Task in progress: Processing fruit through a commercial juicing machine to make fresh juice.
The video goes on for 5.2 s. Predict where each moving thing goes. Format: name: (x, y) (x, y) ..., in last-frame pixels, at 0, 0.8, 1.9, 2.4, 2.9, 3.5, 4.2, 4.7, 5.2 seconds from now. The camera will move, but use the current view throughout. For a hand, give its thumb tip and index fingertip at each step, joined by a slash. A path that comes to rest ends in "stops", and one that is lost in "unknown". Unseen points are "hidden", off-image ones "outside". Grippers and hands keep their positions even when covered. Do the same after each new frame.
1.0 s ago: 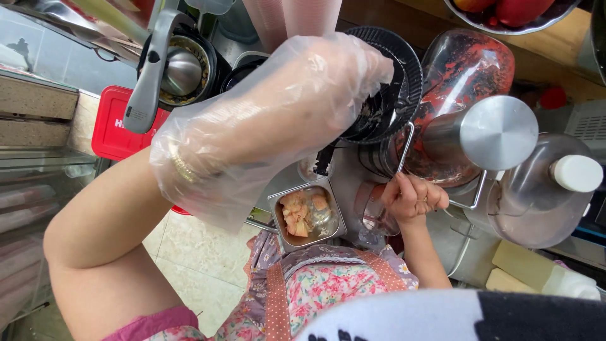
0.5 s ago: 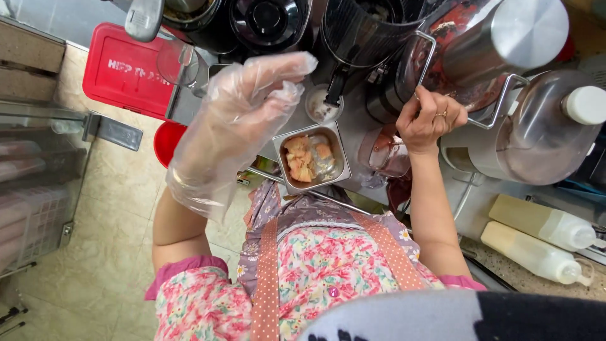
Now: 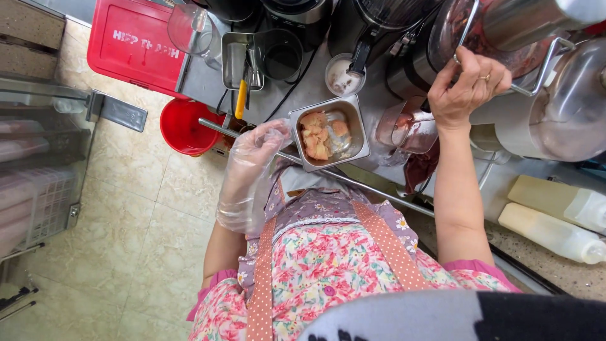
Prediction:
square steel fruit pan: (329, 132) (353, 130) (337, 129) (347, 132) (347, 132) (347, 132) (347, 132) (345, 121) (342, 122)
small piece of pink fruit: hidden hidden hidden (338, 145) (338, 144) (386, 309) hidden hidden hidden
left hand: (280, 136)/(284, 122) (359, 123)/(368, 117) (347, 139)/(352, 131) (342, 158)/(353, 134) (341, 153)/(348, 139) (329, 133)/(333, 125) (331, 118)/(335, 111) (346, 122)/(354, 113) (343, 142)/(342, 139)
right hand: (459, 56)/(464, 45) (350, 162)/(349, 162) (354, 153)/(362, 152) (336, 151)/(344, 142) (342, 151)/(343, 145) (404, 314)/(380, 295) (388, 207)/(380, 198) (330, 164)/(339, 157) (331, 159)/(342, 148)

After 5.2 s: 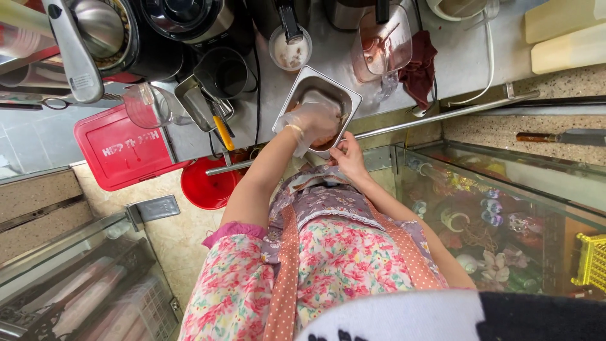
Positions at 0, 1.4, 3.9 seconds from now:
handful of pink fruit chunks: hidden (328, 137) outside
left hand: (328, 129)/(327, 126) (333, 131)/(334, 127) outside
right hand: (331, 149)/(335, 133) (346, 145)/(347, 127) (351, 128)/(352, 115)

